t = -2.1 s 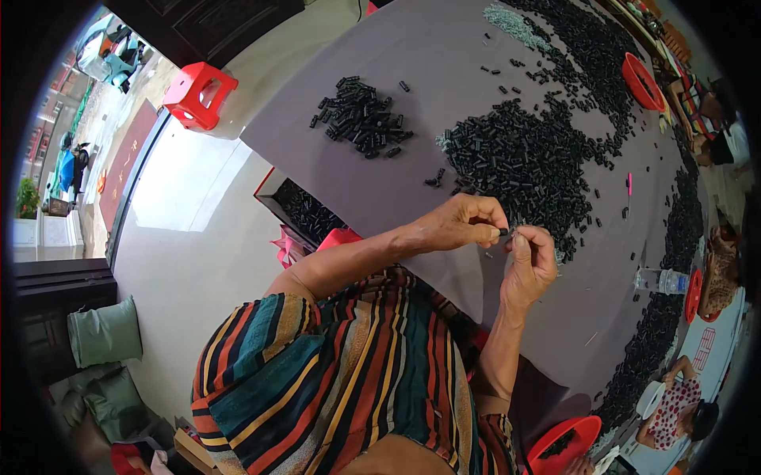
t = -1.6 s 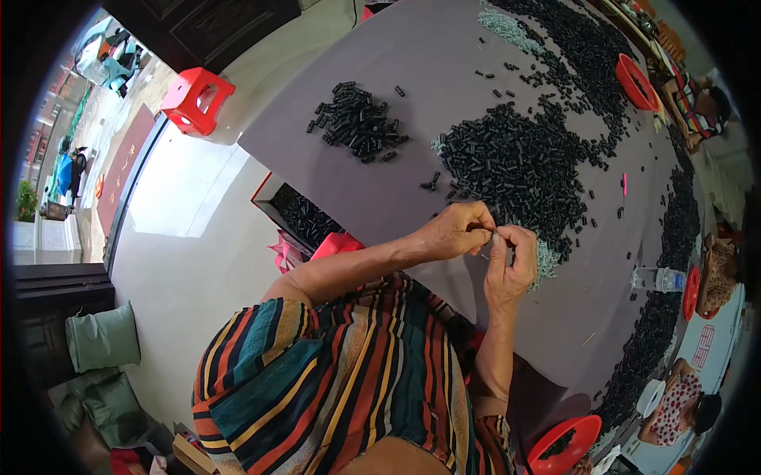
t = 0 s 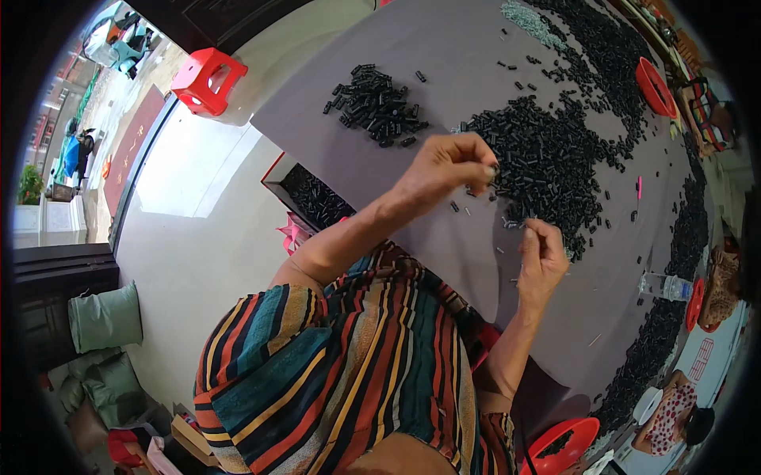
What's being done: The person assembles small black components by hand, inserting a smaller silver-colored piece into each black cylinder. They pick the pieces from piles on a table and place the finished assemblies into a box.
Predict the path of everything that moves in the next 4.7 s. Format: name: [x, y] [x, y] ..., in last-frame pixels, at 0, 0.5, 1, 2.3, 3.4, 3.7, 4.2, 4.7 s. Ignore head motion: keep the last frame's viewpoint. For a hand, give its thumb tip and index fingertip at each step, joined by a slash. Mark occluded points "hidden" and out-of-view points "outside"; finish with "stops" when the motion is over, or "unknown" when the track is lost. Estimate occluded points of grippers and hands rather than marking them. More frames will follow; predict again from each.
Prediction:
small black cylinder: [495, 169] [501, 177] [507, 206] [511, 235] hidden hidden hidden hidden
left hand: [490, 173]/[490, 170] [494, 181]/[493, 176] [500, 207]/[500, 205] [499, 236]/[499, 230] [494, 234]/[488, 237] [490, 211]/[486, 207] [403, 116]/[397, 107] [464, 166]/[465, 161]
right hand: [527, 228]/[527, 219] [457, 207]/[460, 192] [527, 224]/[528, 217] [516, 236]/[521, 232] [481, 228]/[498, 243] [503, 233]/[514, 235] [503, 248]/[509, 245] [526, 231]/[528, 222]

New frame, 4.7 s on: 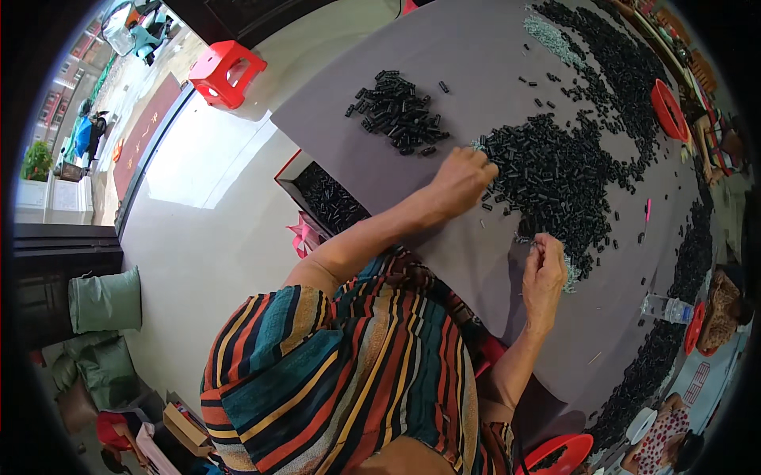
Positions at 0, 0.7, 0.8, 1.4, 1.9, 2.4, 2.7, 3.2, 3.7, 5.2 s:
small black cylinder: hidden hidden hidden [528, 233] [527, 254] [517, 188] [520, 199] [523, 224] [522, 248] [530, 256]
left hand: [481, 179]/[482, 173] [498, 203]/[498, 199] [502, 203]/[502, 198] [523, 233]/[525, 228] [521, 254]/[523, 248] [515, 191]/[514, 188] [520, 204]/[517, 197] [519, 228]/[518, 225] [518, 249]/[517, 246] [524, 256]/[528, 253]
right hand: [537, 247]/[540, 239] [533, 245]/[536, 236] [538, 245]/[540, 236] [545, 247]/[547, 245] [535, 254]/[539, 248] [536, 242]/[537, 233] [517, 240]/[520, 230] [535, 239]/[537, 238] [540, 250]/[545, 244] [527, 246]/[530, 239]

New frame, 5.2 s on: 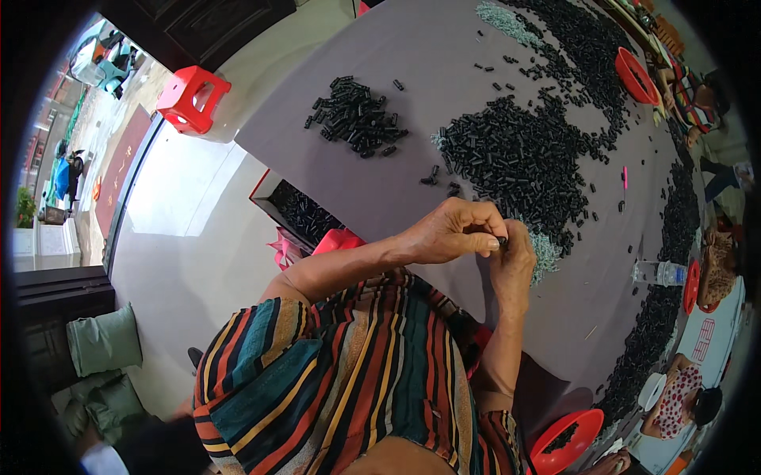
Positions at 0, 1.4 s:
small black cylinder: [502, 241] [455, 143]
left hand: [495, 241]/[500, 237] [450, 146]/[449, 144]
right hand: [501, 231]/[503, 223] [463, 183]/[465, 179]

